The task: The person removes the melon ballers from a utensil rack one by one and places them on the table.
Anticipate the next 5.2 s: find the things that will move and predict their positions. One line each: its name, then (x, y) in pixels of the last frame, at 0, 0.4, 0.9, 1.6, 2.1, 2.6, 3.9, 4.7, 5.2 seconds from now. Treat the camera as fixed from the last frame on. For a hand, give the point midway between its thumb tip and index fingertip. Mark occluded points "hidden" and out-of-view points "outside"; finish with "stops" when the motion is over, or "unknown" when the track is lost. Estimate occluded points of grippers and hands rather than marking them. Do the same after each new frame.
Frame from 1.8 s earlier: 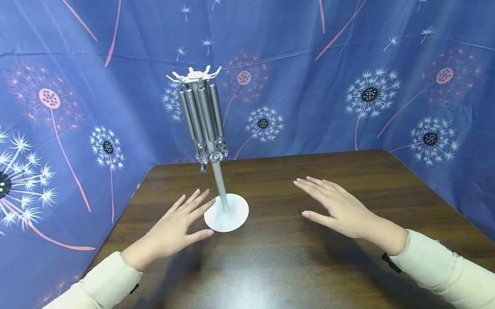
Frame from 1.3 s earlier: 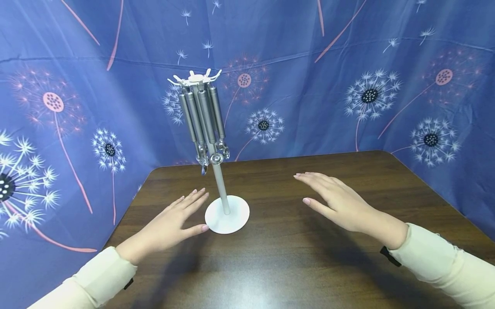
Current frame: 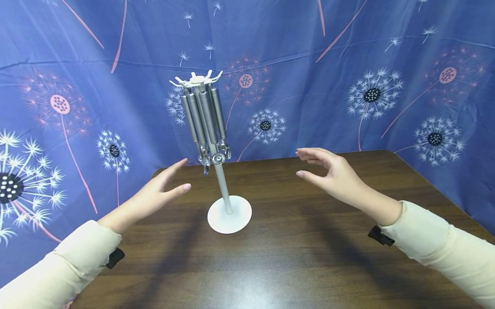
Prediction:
steel melon baller with small oval scoop: (220, 122) (220, 122) (220, 122) (220, 122) (220, 122) (220, 122) (222, 117) (228, 111) (236, 122)
left hand: (191, 172) (185, 157) (178, 143) (172, 111) (171, 89) (175, 71) (184, 70) (183, 71) (180, 71)
right hand: (303, 163) (302, 153) (297, 141) (275, 129) (258, 116) (245, 116) (226, 115) (231, 109) (239, 118)

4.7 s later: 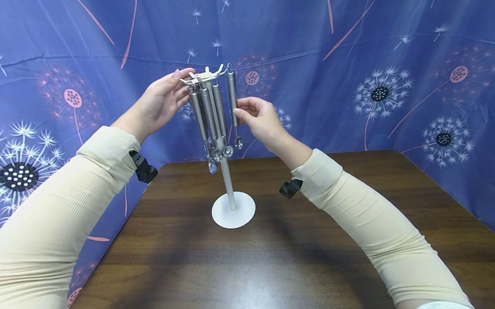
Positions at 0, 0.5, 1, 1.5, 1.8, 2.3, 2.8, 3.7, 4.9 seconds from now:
steel melon baller with small oval scoop: (234, 107) (242, 119) (248, 131) (253, 144) (255, 153) (257, 166) (259, 179) (261, 200) (261, 209)
right hand: (238, 106) (245, 115) (252, 127) (257, 141) (259, 150) (261, 162) (263, 175) (265, 196) (264, 207)

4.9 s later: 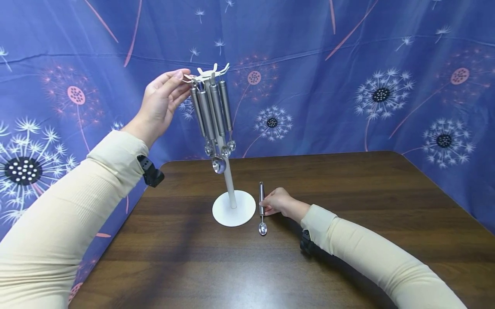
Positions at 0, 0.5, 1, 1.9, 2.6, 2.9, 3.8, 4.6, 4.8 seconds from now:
right hand: (265, 206) (265, 207) (266, 208) (264, 208) (266, 202) (262, 192) (248, 133) (233, 111) (235, 110)

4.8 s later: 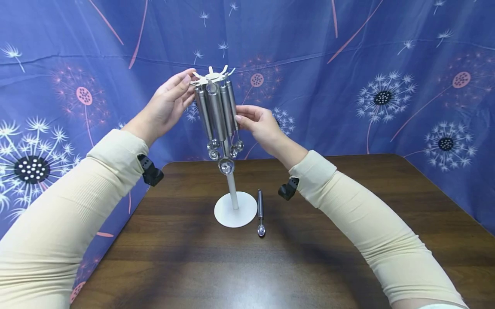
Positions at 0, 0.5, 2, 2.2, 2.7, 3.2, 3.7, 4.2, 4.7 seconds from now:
steel melon baller with round scoop: (234, 113) (241, 107) (259, 130) (261, 135) (266, 147) (269, 162) (272, 172) (273, 184) (271, 199)
right hand: (238, 111) (244, 106) (262, 129) (265, 134) (270, 146) (274, 161) (276, 171) (277, 182) (276, 196)

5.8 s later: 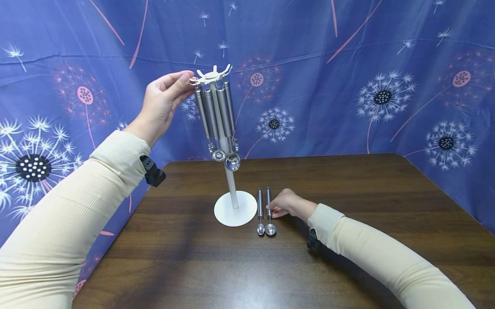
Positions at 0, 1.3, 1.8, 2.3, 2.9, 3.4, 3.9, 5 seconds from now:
right hand: (274, 209) (274, 206) (275, 194) (269, 175) (259, 155) (247, 130) (237, 113) (243, 108)

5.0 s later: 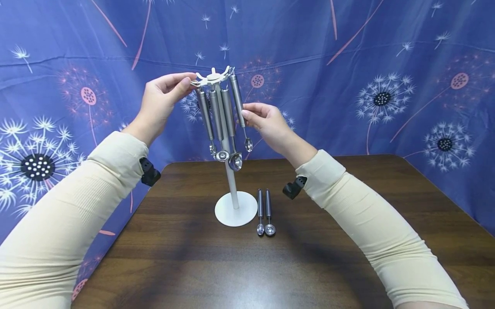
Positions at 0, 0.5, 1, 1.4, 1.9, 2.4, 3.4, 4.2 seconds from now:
steel melon baller with fluted oval scoop: (240, 111) (243, 113) (251, 127) (257, 133) (261, 140) (263, 148) (268, 164) (276, 185)
right hand: (244, 109) (247, 111) (256, 124) (262, 132) (266, 138) (267, 146) (274, 161) (280, 183)

